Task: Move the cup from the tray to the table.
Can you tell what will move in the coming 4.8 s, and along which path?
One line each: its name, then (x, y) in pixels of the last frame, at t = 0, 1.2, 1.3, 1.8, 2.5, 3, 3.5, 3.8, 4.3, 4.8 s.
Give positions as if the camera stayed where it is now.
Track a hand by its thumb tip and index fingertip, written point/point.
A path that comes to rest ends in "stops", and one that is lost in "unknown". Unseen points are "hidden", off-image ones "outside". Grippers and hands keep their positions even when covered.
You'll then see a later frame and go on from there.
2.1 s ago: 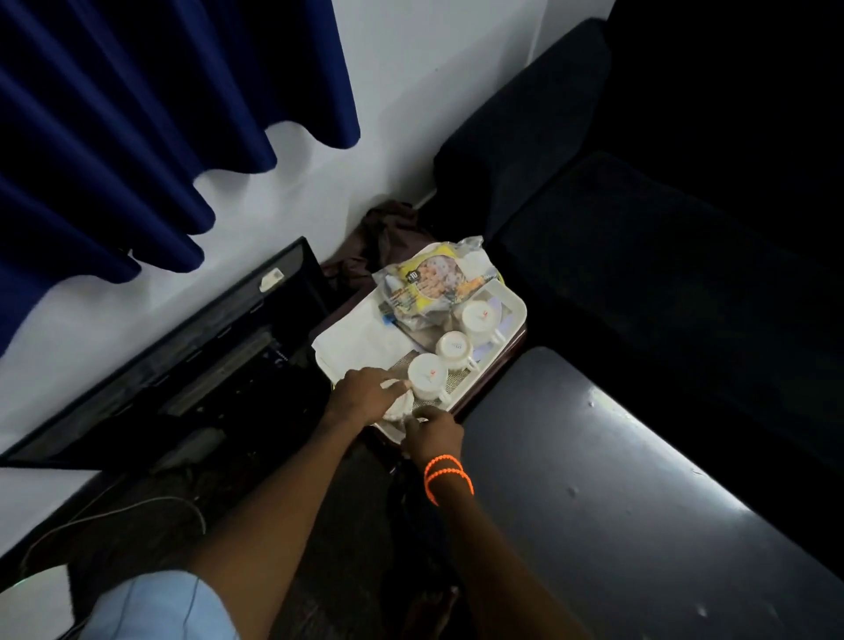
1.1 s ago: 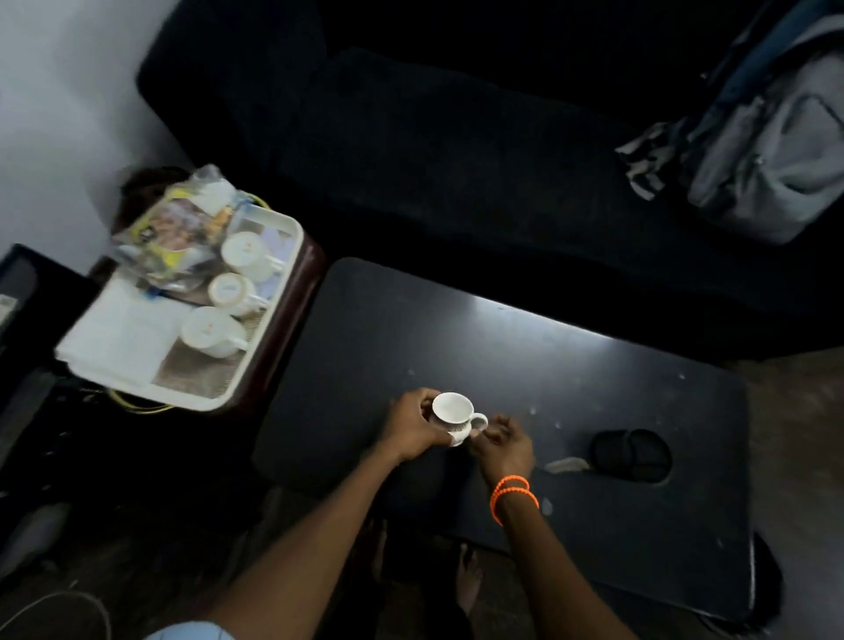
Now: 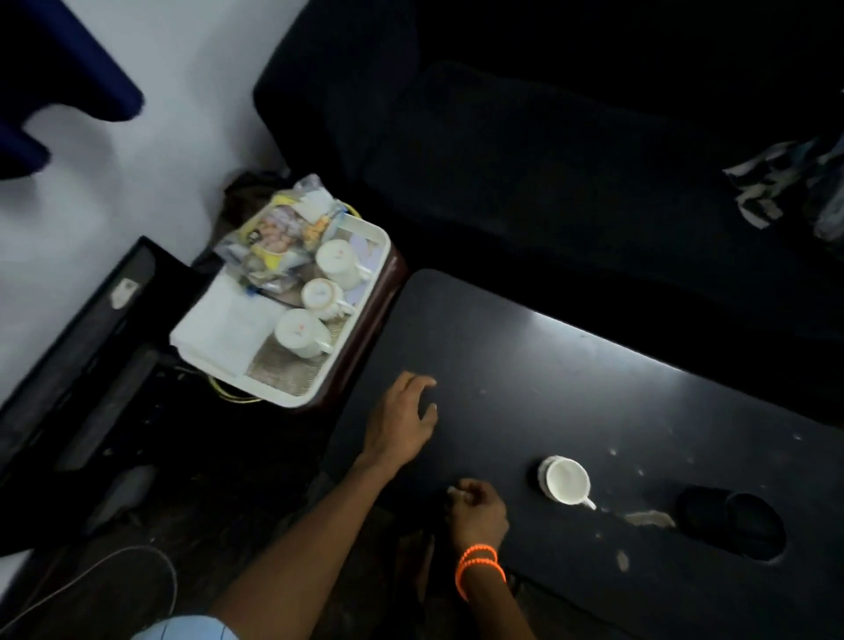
white mug: (302, 333) (391, 381) (428, 389) (519, 424) (521, 431) stops
small white scalloped cup: (323, 298) (323, 298) (323, 298) (323, 298) (323, 298) (313, 300) (343, 309) (427, 372) (477, 441) (479, 433)
left hand: (434, 406)/(433, 385) (389, 407)/(387, 359) (429, 424)/(425, 372) (518, 441)/(521, 407) (414, 344)/(413, 316) (294, 274)/(295, 284) (340, 308)/(316, 295) (434, 407)/(424, 360) (477, 461)/(471, 427) (436, 428)/(448, 381)
right hand: (448, 498)/(453, 491) (410, 381)/(417, 370) (450, 386)/(457, 380) (542, 421)/(543, 409) (536, 363)/(529, 351) (336, 307)/(340, 305) (366, 315)/(366, 318) (448, 364)/(453, 350) (494, 412)/(485, 404) (495, 392)/(483, 386)

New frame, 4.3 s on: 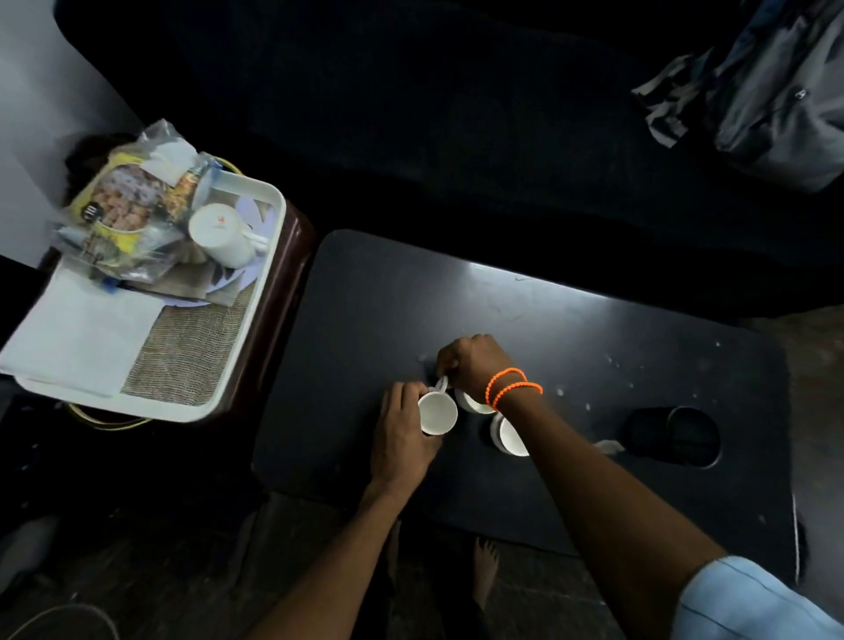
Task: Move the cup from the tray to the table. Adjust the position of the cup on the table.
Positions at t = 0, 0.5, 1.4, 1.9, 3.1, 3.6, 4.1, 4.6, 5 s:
small white scalloped cup: (510, 435) (510, 435) (510, 435) (510, 435) (520, 426) (523, 449) (587, 507) (595, 521) (592, 518)
white mug: (222, 234) (222, 234) (232, 237) (379, 293) (447, 336) stops
left hand: (439, 434)/(428, 399) (389, 408)/(396, 354) (186, 200)/(195, 211) (367, 302)/(355, 266) (509, 442)/(499, 433) (503, 440)/(503, 424) (565, 497)/(569, 480) (573, 510)/(575, 490) (544, 469)/(536, 454)
right hand: (450, 378)/(439, 372) (448, 357)/(435, 352) (261, 224)/(264, 244) (398, 293)/(406, 279) (546, 425)/(537, 415) (540, 471)/(538, 441) (600, 534)/(601, 505) (611, 551)/(611, 521) (627, 509)/(616, 478)

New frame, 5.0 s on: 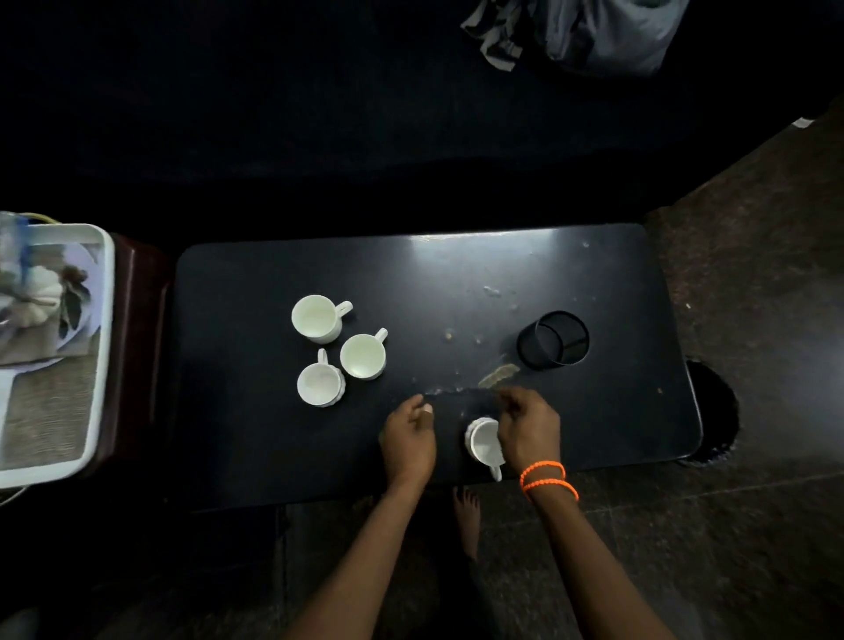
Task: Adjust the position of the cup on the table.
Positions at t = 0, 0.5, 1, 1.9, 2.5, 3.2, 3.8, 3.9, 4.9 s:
white mug: (363, 356) (352, 347) (350, 342) (438, 350) (447, 361) (437, 362) stops
small white scalloped cup: (320, 384) (320, 384) (320, 384) (320, 384) (320, 384) (319, 372) (360, 420) (364, 432) (389, 458)
left hand: (429, 411)/(425, 399) (374, 382)/(370, 359) (351, 362)/(325, 329) (427, 373)/(435, 357) (427, 383)/(439, 373) (291, 354)/(306, 363) (339, 400)/(360, 416) (346, 414)/(372, 419) (310, 428)/(325, 452)
right hand: (510, 421)/(497, 397) (379, 348)/(369, 341) (374, 344)/(367, 342) (457, 331)/(443, 329) (468, 340)/(455, 334) (324, 365)/(318, 356) (339, 390)/(348, 411) (345, 401)/(363, 426) (364, 397)/(364, 391)

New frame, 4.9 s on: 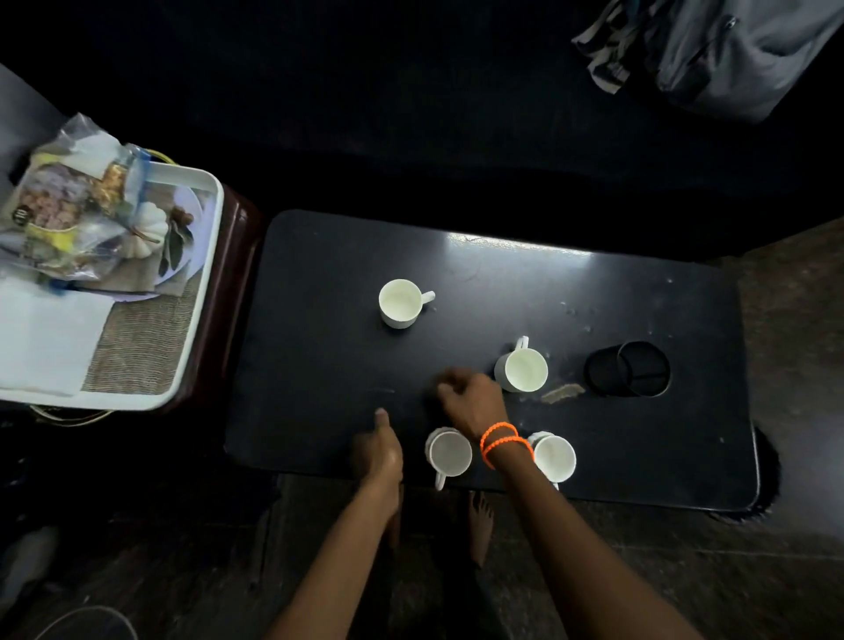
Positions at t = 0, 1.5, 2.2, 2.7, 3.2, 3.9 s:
white mug: (401, 302) (438, 356) (466, 358) (457, 364) stops
left hand: (378, 409)/(384, 435) (468, 370)/(428, 332) (474, 379)/(459, 339) (487, 401)/(430, 361) (467, 476)/(447, 429) (495, 450)/(444, 401)
right hand: (440, 390)/(437, 384) (509, 357)/(523, 345) (511, 375)/(539, 364) (529, 411)/(570, 399) (519, 460)/(549, 444) (622, 398)/(651, 408)

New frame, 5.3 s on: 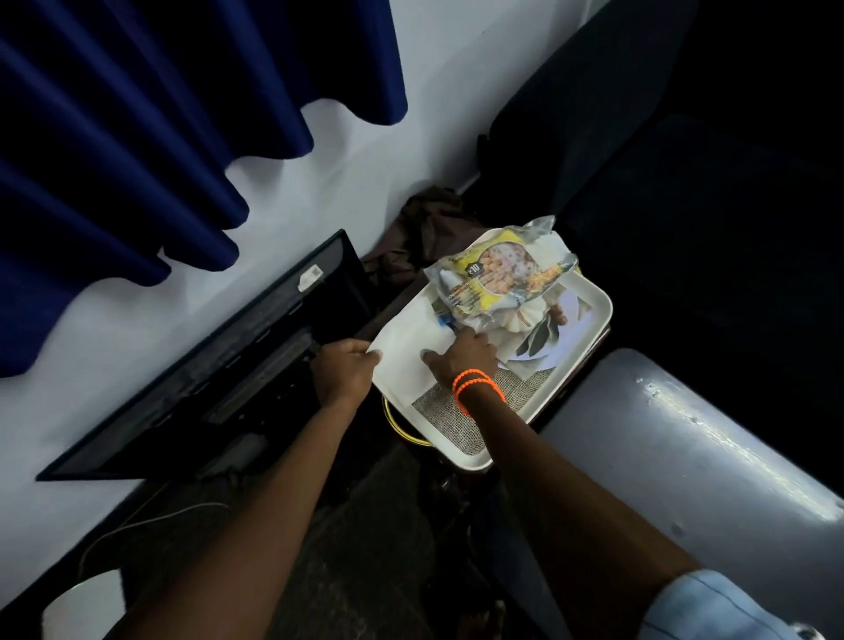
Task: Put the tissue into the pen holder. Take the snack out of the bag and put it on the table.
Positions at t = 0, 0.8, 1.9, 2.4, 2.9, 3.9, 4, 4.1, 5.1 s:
stack of white tissues: (409, 350) (508, 376) outside outside outside outside stops
left hand: (379, 356)/(371, 352) (451, 365)/(467, 363) outside outside outside outside outside outside outside
right hand: (422, 351)/(460, 335) (519, 390)/(512, 372) outside outside outside outside outside outside outside

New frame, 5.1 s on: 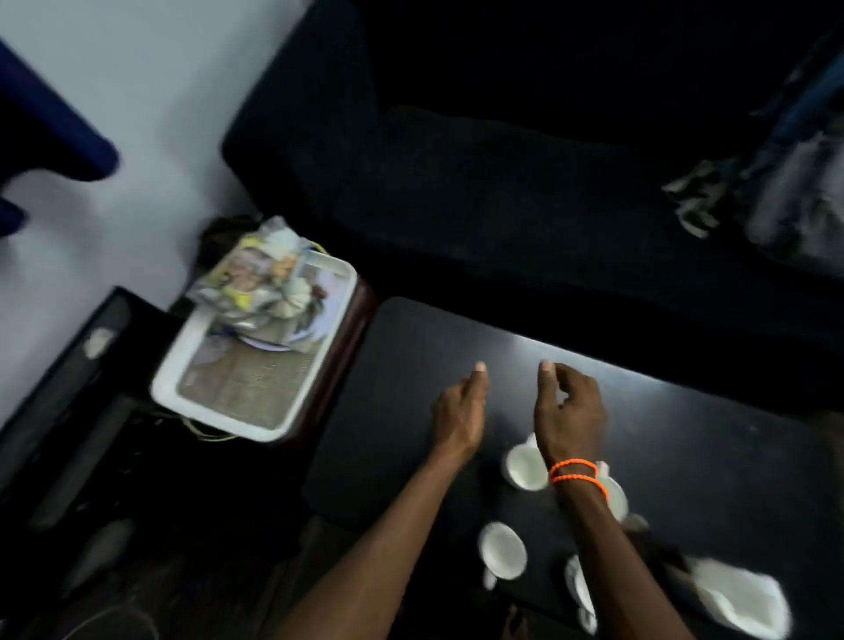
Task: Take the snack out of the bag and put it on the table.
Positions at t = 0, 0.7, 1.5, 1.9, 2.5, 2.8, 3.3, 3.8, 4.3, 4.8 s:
clear zip bag of snacks: (253, 276) (210, 263) (290, 255) (360, 324) (368, 313) (391, 314) (386, 330) (346, 315) (345, 315) (349, 324)
yellow snack packet: (244, 273) (203, 261) (289, 272) (349, 332) (338, 342) (358, 339) (387, 333) (360, 307) (457, 341) (442, 361)
left hand: (483, 364)/(493, 401) (206, 269)/(182, 266) (297, 271)/(314, 285) (341, 325)/(361, 349) (405, 319)/(394, 316) (412, 315)/(404, 306) (359, 313)/(364, 304) (328, 296)/(334, 297) (323, 294)/(326, 301) (344, 300)/(350, 292)
right hand: (550, 368)/(548, 372) (251, 233)/(260, 263) (331, 254)/(328, 261) (390, 325)/(376, 339) (414, 340)/(418, 358) (404, 349)/(397, 347) (384, 340)/(406, 336) (370, 318)/(372, 313) (462, 354)/(470, 348) (370, 309)/(371, 305)

